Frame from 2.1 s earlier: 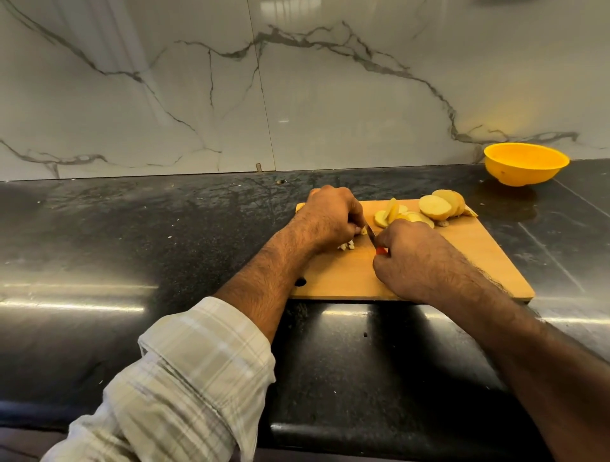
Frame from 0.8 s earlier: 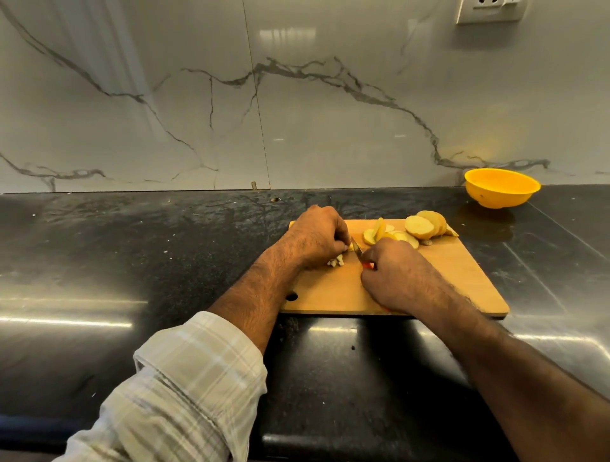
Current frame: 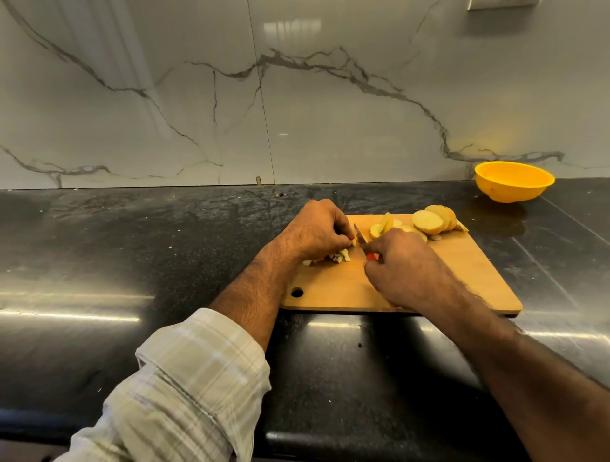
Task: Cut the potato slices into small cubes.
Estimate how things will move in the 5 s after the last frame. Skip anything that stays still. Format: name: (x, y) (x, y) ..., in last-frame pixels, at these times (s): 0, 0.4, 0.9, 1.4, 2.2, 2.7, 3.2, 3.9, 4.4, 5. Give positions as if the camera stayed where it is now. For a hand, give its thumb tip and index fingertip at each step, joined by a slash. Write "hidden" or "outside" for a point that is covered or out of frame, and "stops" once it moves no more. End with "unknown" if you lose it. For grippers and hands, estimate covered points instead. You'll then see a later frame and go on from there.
small knife with red handle: (370, 254) (366, 261) (363, 262) (380, 261) (374, 256) (381, 255) (375, 258) (368, 256) (367, 259) (372, 251)
left hand: (347, 241)/(351, 238) (340, 238)/(348, 222) (340, 238)/(348, 224) (350, 243)/(358, 225) (350, 242)/(353, 232) (348, 226)/(347, 226) (351, 235)/(350, 232) (348, 240)/(350, 239) (345, 241)/(349, 242) (342, 235)/(347, 238)
right hand: (370, 261)/(364, 248) (361, 267)/(361, 249) (358, 266)/(358, 251) (370, 268)/(379, 248) (368, 261)/(370, 244) (374, 261)/(376, 242) (368, 263)/(370, 243) (361, 259)/(361, 248) (362, 264)/(360, 245) (367, 254)/(365, 242)

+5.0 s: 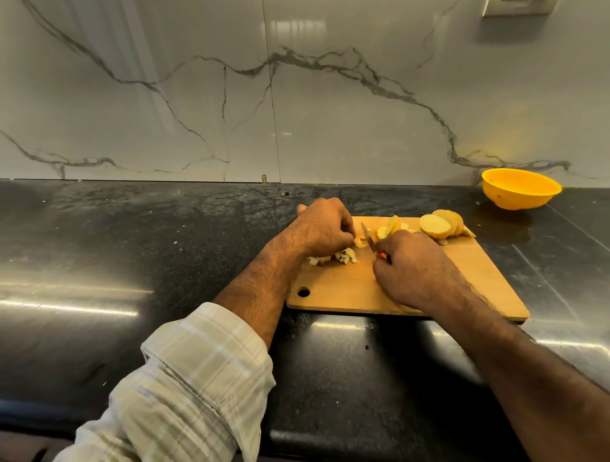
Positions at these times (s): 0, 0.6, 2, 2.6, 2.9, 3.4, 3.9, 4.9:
small knife with red handle: (379, 253) (363, 260) (371, 256) (371, 251) (387, 245) (380, 248) (420, 228) (449, 221)
potato slice cut into strips: (359, 242) (352, 253) hidden hidden hidden hidden hidden hidden
left hand: (350, 237)/(354, 239) (344, 241)/(352, 245) (335, 215)/(333, 222) (367, 227)/(340, 219) (343, 219)/(330, 214) (354, 223)/(333, 215) (382, 247)/(371, 243) (424, 256)/(403, 244)
right hand: (375, 256)/(372, 244) (360, 268)/(361, 250) (365, 254)/(364, 239) (363, 257)/(374, 245) (380, 246)/(389, 253) (371, 242)/(379, 256) (415, 224)/(417, 237) (445, 213)/(446, 226)

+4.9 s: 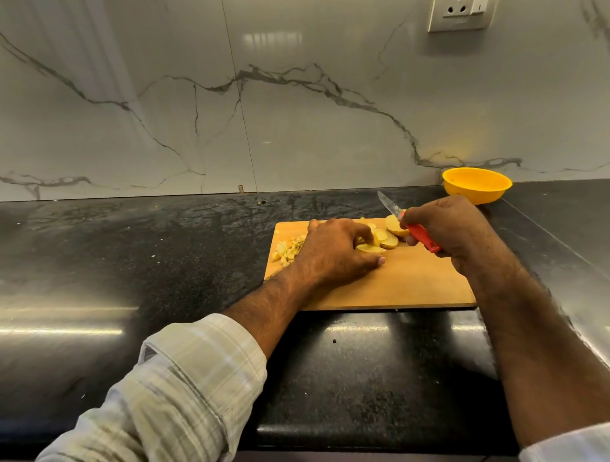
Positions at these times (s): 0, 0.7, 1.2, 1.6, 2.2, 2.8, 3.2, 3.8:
small knife with red handle: (406, 219) (372, 249) (368, 252) (340, 270) (364, 270) (361, 264) stops
round potato slice: (371, 248) (336, 245) (329, 234) (318, 217) (327, 237) (337, 247) stops
small stack of potato slices: (371, 252) (339, 251) (338, 251) (338, 249) (358, 245) stops
left hand: (387, 253)/(369, 243) (340, 254)/(332, 245) (329, 226)/(326, 228) (315, 212)/(311, 211) (326, 227)/(323, 221) (328, 239)/(336, 224) (331, 245)/(338, 237) (323, 239)/(330, 227)
right hand: (401, 213)/(405, 224) (364, 243)/(371, 255) (356, 251)/(368, 258) (332, 273)/(342, 275) (354, 271)/(366, 267) (352, 268)/(365, 262) (353, 270)/(362, 270) (350, 269)/(361, 261)

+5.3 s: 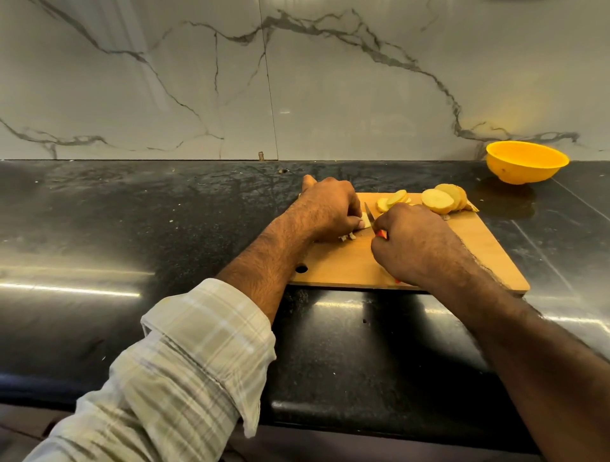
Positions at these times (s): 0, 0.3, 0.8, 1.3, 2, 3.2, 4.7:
small knife with red handle: (380, 232) (376, 233) (384, 246) (365, 231) (370, 232) (393, 238) (376, 228)
left hand: (362, 222)/(357, 220) (358, 219)/(358, 218) (358, 220)/(351, 220) (350, 222)/(351, 224) (344, 223)/(346, 224) (372, 216)/(360, 210) (361, 217)/(365, 216)
right hand: (376, 238)/(374, 222) (367, 238)/(369, 222) (379, 247)/(375, 230) (360, 237)/(362, 221) (365, 233)/(365, 216) (391, 235)/(386, 225) (377, 241)/(376, 219)

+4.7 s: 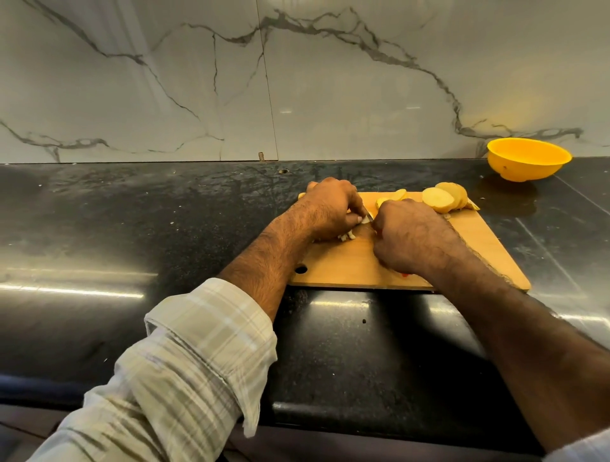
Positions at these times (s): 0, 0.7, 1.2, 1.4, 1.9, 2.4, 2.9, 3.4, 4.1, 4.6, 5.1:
small knife with red handle: (376, 228) (371, 223) (379, 226) (369, 224) (378, 246) (363, 228) (387, 231) (381, 235) (366, 227) (369, 229) (373, 228)
round potato slice: (366, 219) (361, 219) (361, 216) (356, 217) (360, 216) (357, 216) (357, 216) (357, 216) (343, 221) hidden hidden
left hand: (360, 216)/(365, 215) (356, 215)/(356, 217) (351, 217)/(350, 220) (348, 218)/(351, 221) (345, 218)/(349, 220) (342, 217)/(347, 217) (344, 210)/(345, 210) (335, 191)/(329, 198) (326, 183)/(315, 196) (341, 181)/(333, 193) (341, 196)/(333, 202)
right hand: (376, 240)/(376, 218) (367, 228)/(369, 217) (376, 230)/(374, 216) (361, 224)/(363, 213) (374, 248)/(370, 233) (356, 231)/(358, 218) (382, 230)/(382, 213) (378, 227)/(381, 215) (364, 223)/(359, 207) (365, 226)/(364, 211) (370, 225)/(367, 213)

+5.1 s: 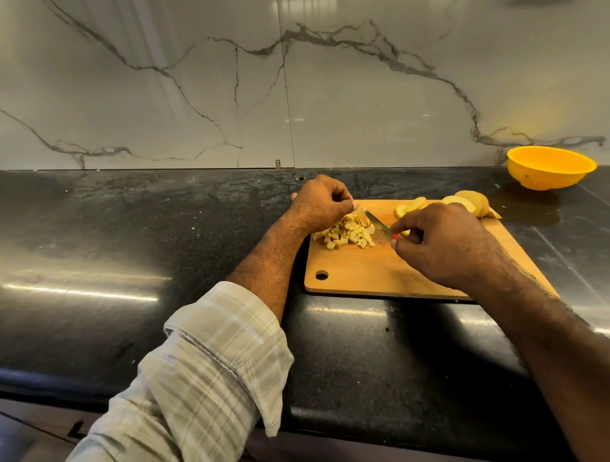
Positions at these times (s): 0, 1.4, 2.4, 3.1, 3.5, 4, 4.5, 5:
small knife with red handle: (395, 236) (430, 220) (443, 216) (430, 224) (417, 255) (425, 256) (413, 246) (414, 240)
thin pale potato slice: hidden (425, 245) (429, 245) (400, 224) (385, 213) (390, 229) stops
left hand: (361, 203)/(353, 210) (362, 208)/(367, 206) (428, 238)/(405, 235) (388, 224)/(390, 210) (376, 210)/(390, 197) (388, 223)/(387, 218) (392, 231)/(384, 225) (384, 232)/(387, 228)
right hand: (392, 233)/(389, 221) (428, 216)/(428, 211) (439, 209)/(442, 203) (427, 221)/(428, 212) (410, 255)/(418, 241) (419, 257)/(427, 242) (402, 258)/(407, 229) (406, 251)/(407, 223)

